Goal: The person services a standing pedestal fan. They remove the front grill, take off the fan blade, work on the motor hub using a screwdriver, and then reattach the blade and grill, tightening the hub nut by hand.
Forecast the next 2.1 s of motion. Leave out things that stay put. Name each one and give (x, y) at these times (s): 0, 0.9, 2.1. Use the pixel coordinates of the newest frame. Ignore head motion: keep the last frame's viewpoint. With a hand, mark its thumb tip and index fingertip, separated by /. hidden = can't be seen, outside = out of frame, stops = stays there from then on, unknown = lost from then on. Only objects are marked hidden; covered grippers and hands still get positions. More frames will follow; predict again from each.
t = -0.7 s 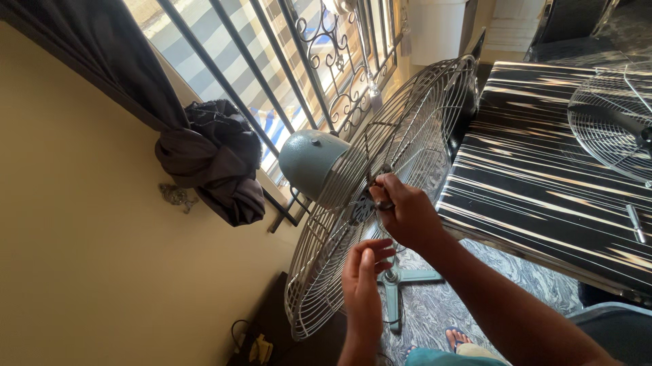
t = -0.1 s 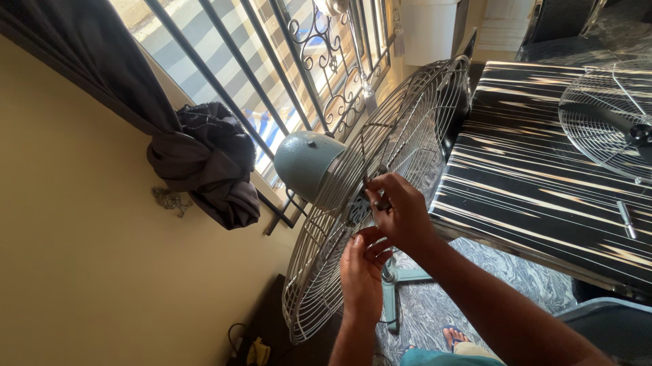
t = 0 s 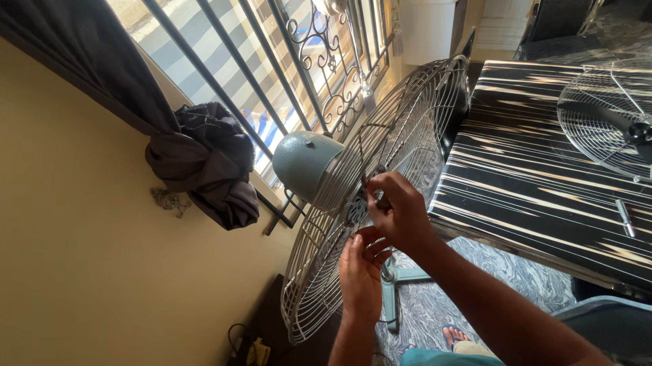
left hand: (355, 238)/(372, 231) (354, 232)/(374, 226) (353, 226)/(376, 219)

